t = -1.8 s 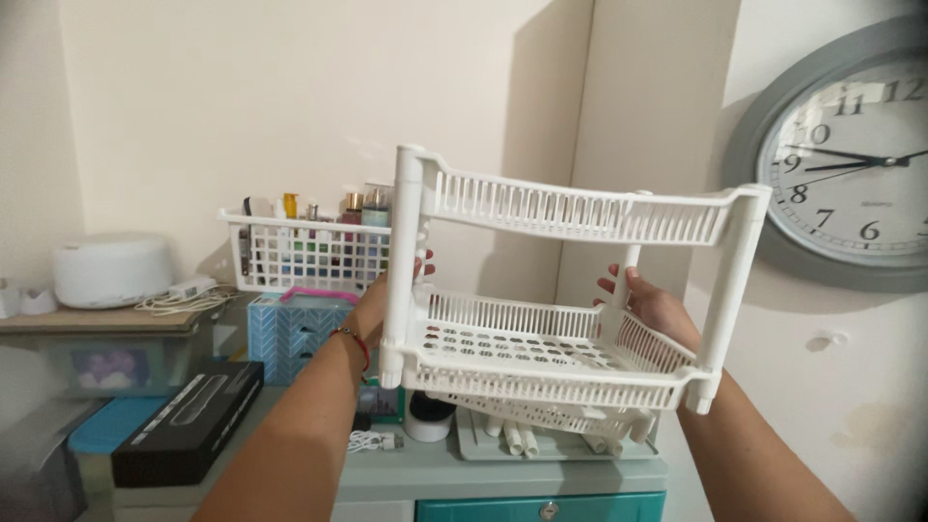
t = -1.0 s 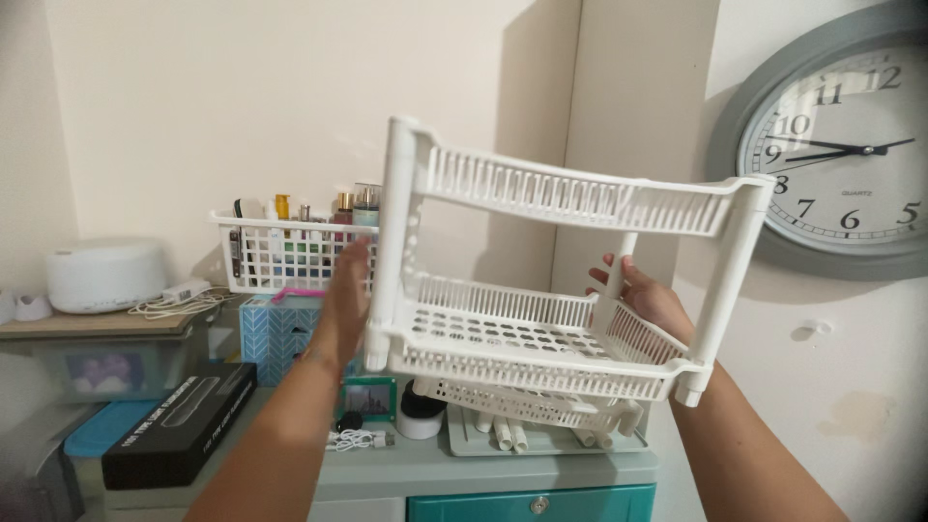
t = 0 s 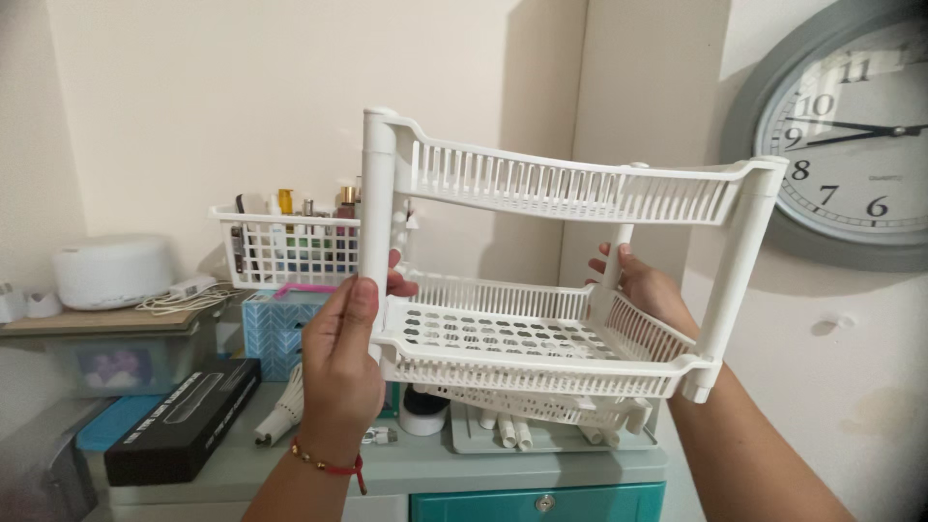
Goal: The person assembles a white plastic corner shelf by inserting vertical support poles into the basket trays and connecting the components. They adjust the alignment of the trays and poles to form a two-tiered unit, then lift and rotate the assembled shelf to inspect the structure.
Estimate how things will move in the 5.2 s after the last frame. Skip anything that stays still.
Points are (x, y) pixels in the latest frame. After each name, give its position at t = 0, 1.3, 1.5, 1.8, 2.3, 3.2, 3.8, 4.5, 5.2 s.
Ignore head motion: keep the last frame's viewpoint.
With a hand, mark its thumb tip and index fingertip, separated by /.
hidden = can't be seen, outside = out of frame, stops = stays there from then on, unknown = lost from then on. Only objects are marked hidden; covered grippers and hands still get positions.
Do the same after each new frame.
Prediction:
white two-tier plastic shelf: (551, 268) (541, 287) (548, 281) (555, 280) (531, 254) (487, 211) (490, 227) (471, 196) (513, 219)
white plastic basket tray: (536, 405) (536, 405) (536, 405) (536, 405) (536, 405) (536, 405) (536, 369) (521, 327) (496, 328)
left hand: (361, 286)/(401, 281) (354, 331)/(389, 321) (352, 329)/(389, 319) (355, 320)/(391, 318) (350, 284)/(388, 283) (308, 260)/(349, 262) (328, 260)/(370, 278) (291, 251)/(333, 244) (365, 258)/(392, 249)
right hand: (626, 247)/(597, 253) (775, 325)/(719, 310) (779, 321)/(720, 309) (776, 326)/(721, 314) (731, 278)/(684, 269) (611, 390)/(616, 369) (591, 407)/(592, 372) (571, 335)/(565, 328) (497, 285)/(486, 289)

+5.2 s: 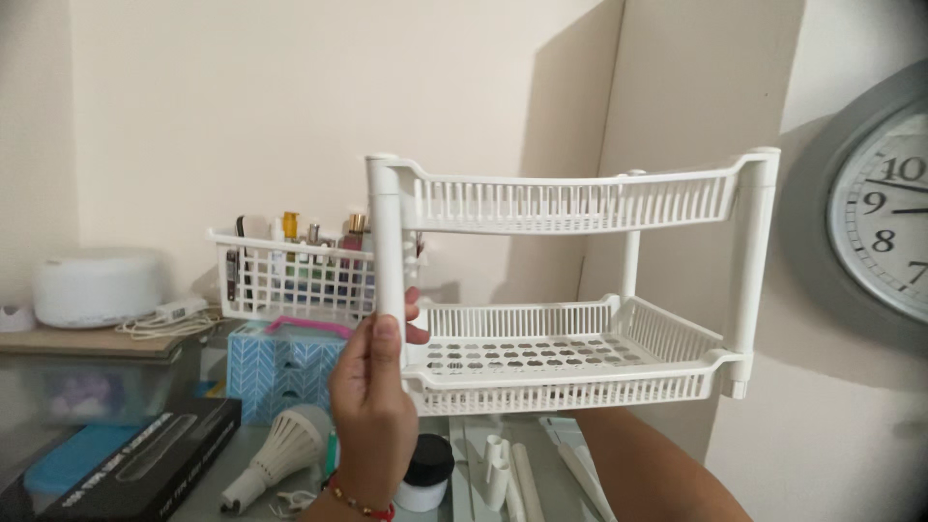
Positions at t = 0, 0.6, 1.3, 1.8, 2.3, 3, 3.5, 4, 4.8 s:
white two-tier plastic shelf: (566, 287) (565, 288) (563, 298) (574, 305) (600, 247) (634, 223) (608, 183) (628, 223) (608, 212)
white plastic basket tray: (541, 424) (518, 425) stops
white plastic support pole: (526, 483) (526, 483) (526, 483) (528, 486) (550, 435) (494, 431) (514, 466) (581, 477) (524, 431)
left hand: (384, 324)/(415, 311) (391, 334)/(425, 342) (393, 344)/(427, 336) (394, 348)/(429, 340) (401, 286)/(443, 283) (373, 258)/(426, 255) (338, 231)/(388, 230) (336, 272)/(398, 270) (314, 277)/(375, 261)
right hand: (523, 346)/(509, 348) (550, 434)/(559, 430) (516, 468)/(536, 467) (523, 468)/(538, 459) (543, 418)/(545, 406) (484, 397)/(478, 387) (504, 435)/(492, 420) (568, 470)/(579, 464) (524, 443)/(526, 418)

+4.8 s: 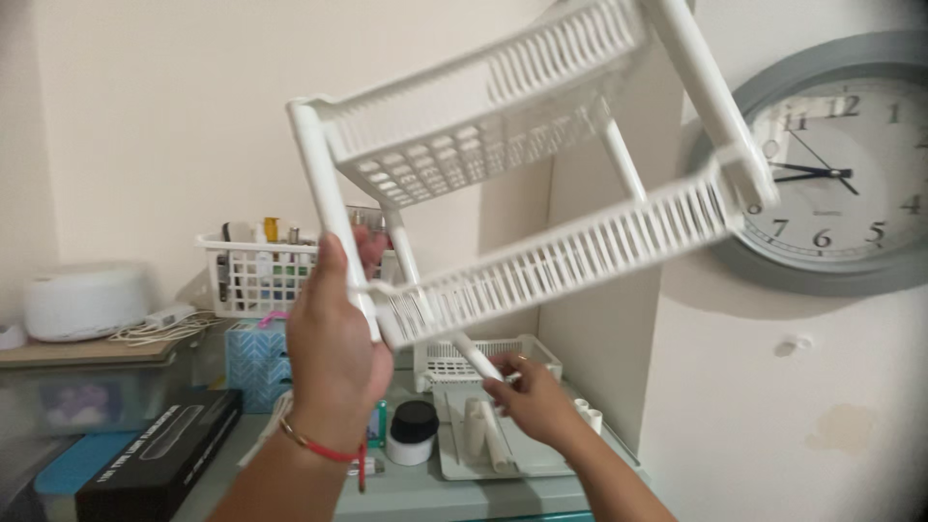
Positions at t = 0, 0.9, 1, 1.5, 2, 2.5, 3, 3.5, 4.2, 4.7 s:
white two-tier plastic shelf: (519, 188) (542, 214) (523, 223) (508, 237) (523, 248) (516, 250) (510, 249) (522, 205) (521, 189) (525, 197)
white plastic support pole: (486, 370) (445, 379) (441, 381) (409, 376) (413, 377) (429, 388) (435, 404) (444, 400) (463, 391) (479, 389)
white plastic support pole: (494, 438) (494, 438) (494, 438) (494, 438) (494, 438) (494, 438) (494, 438) (494, 438) (528, 396) (524, 397)
left hand: (321, 245)/(361, 234) (472, 270)/(473, 262) (527, 278)/(504, 265) (564, 284)/(535, 275) (559, 291)/(531, 280) (545, 278)/(526, 273) (522, 276)/(518, 276) (444, 236)/(460, 240) (414, 229)/(436, 224) (435, 260)/(453, 259)
right hand: (487, 383)/(490, 367) (447, 367)/(447, 362) (447, 366)/(442, 358) (414, 382)/(410, 359) (414, 380)/(412, 358) (432, 379)/(414, 375) (443, 400)/(417, 387) (483, 376)/(484, 369) (529, 397)/(533, 390) (522, 412)/(529, 391)

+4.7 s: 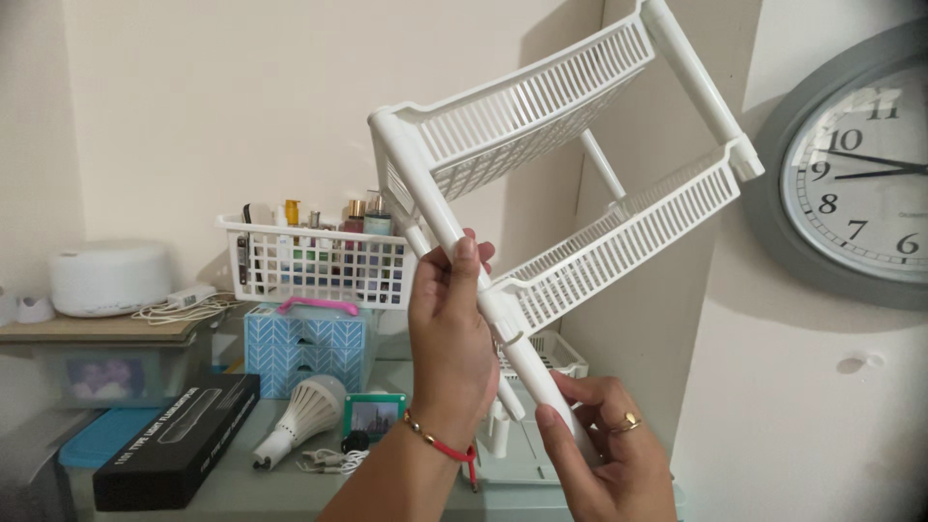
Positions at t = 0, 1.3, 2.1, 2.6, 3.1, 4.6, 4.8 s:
white two-tier plastic shelf: (558, 181) (597, 202) (557, 224) (552, 246) (566, 264) (517, 233) (508, 210)
white plastic support pole: (500, 389) (496, 394) (450, 398) (438, 402) (434, 393) (444, 397) hidden
white plastic support pole: (548, 399) (550, 396) (596, 411) (545, 415) (494, 409) (359, 454) (356, 464)
left hand: (457, 248)/(476, 247) (512, 263)/(533, 263) (407, 286)/(441, 285) (403, 296)/(438, 305) (403, 299)/(440, 309) unknown
right hand: (544, 412)/(553, 391) (543, 396)/(530, 383) (601, 403)/(571, 408) (610, 396)/(578, 397) (632, 386)/(604, 387) (778, 266)/(724, 323) (744, 242)/(692, 295)

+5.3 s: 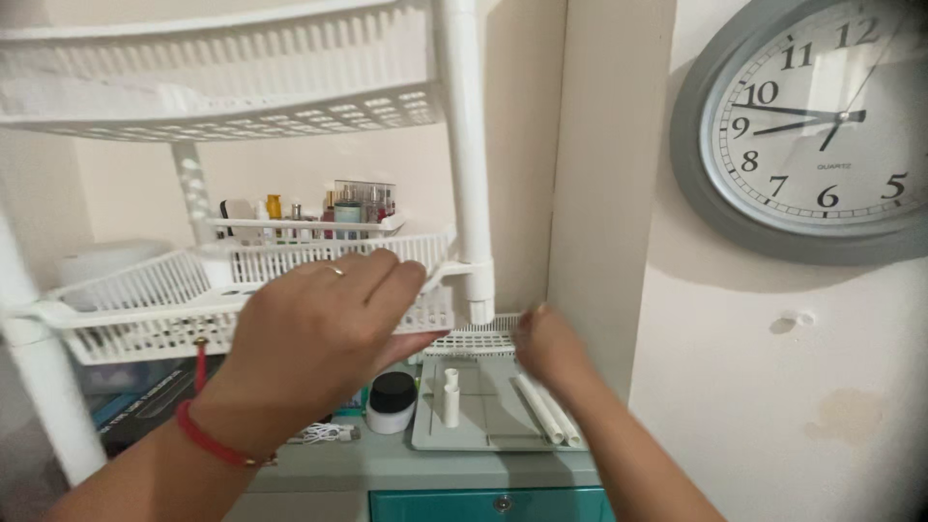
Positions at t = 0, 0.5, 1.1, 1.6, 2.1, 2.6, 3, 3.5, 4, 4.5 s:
white two-tier plastic shelf: (246, 181) (235, 197) (216, 190) (179, 186) (196, 186) (255, 227) (223, 203) (218, 215) (214, 198) (258, 222)
white plastic support pole: (61, 413) (16, 432) outside outside outside (8, 400) outside outside outside (8, 408)
white plastic support pole: (538, 409) (514, 377) (469, 317) (440, 342) (442, 340) (454, 375) (457, 347) (458, 361) (456, 338) (479, 363)
left hand: (425, 349)/(409, 287) (388, 366)/(367, 307) (354, 368)/(325, 301) (316, 352)/(258, 287) (314, 364)/(262, 299) (322, 402)/(286, 334) (322, 392)/(273, 318) (313, 393)/(246, 344) (318, 390)/(261, 326) (345, 417)/(310, 348)
right hand: (526, 323)/(531, 324) (524, 391)/(525, 387) (468, 310)/(461, 299) (444, 313)/(439, 301) (447, 319)/(443, 300) (471, 297)/(457, 265) (467, 320)/(453, 320) (453, 360)/(470, 303) (440, 335)/(475, 239) (447, 317)/(467, 266)

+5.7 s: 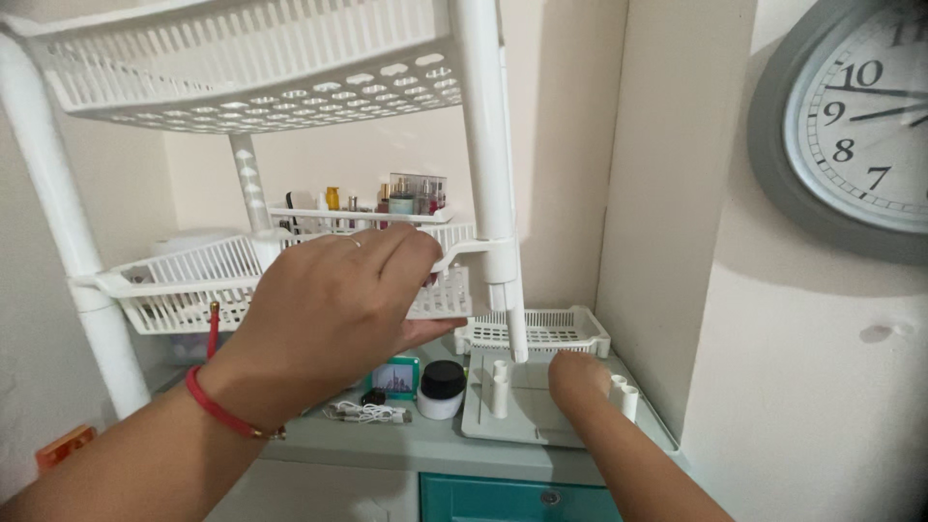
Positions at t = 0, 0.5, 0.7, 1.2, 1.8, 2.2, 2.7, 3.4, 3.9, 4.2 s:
white two-tier plastic shelf: (283, 167) (282, 168) (296, 174) (322, 169) (340, 151) (350, 183) (410, 182) (391, 121) outside (401, 5)
white plastic basket tray: (532, 334) (532, 334) (532, 334) (532, 334) (532, 334) (532, 334) (532, 334) (532, 334) (532, 334) (412, 260)
white plastic support pole: hidden hidden hidden hidden hidden (255, 345) (277, 313) (302, 274) (321, 170) (323, 164)
white plastic support pole: (113, 360) (137, 373) (135, 378) (144, 356) (122, 364) (138, 386) (196, 376) (261, 366) (290, 224) (297, 214)
white plastic support pole: (516, 312) (523, 296) (522, 306) (515, 305) (487, 354) (466, 390) (520, 321) (515, 242) (512, 103) (498, 105)
white plastic support pole: hidden (556, 348) (550, 353) (548, 376) (552, 367) (560, 380) (594, 377) (587, 282) (570, 85) (541, 94)
left hand: (450, 335)/(414, 266) (466, 307)/(449, 245) (474, 313)/(459, 252) (473, 319)/(471, 276) (481, 294)/(480, 286) (486, 308)/(484, 301) (363, 270)/(258, 154) (233, 209)/(243, 207) (223, 63)/(249, 85) (237, 58)/(262, 80)
right hand: (565, 370)/(565, 368) (555, 329)/(558, 308) (547, 333)/(557, 315) (538, 340)/(595, 262) (535, 355)/(565, 252) (543, 361)/(558, 264) (570, 346)/(594, 251) (625, 248)/(690, 175) (536, 331)/(522, 325) (535, 333)/(528, 328)

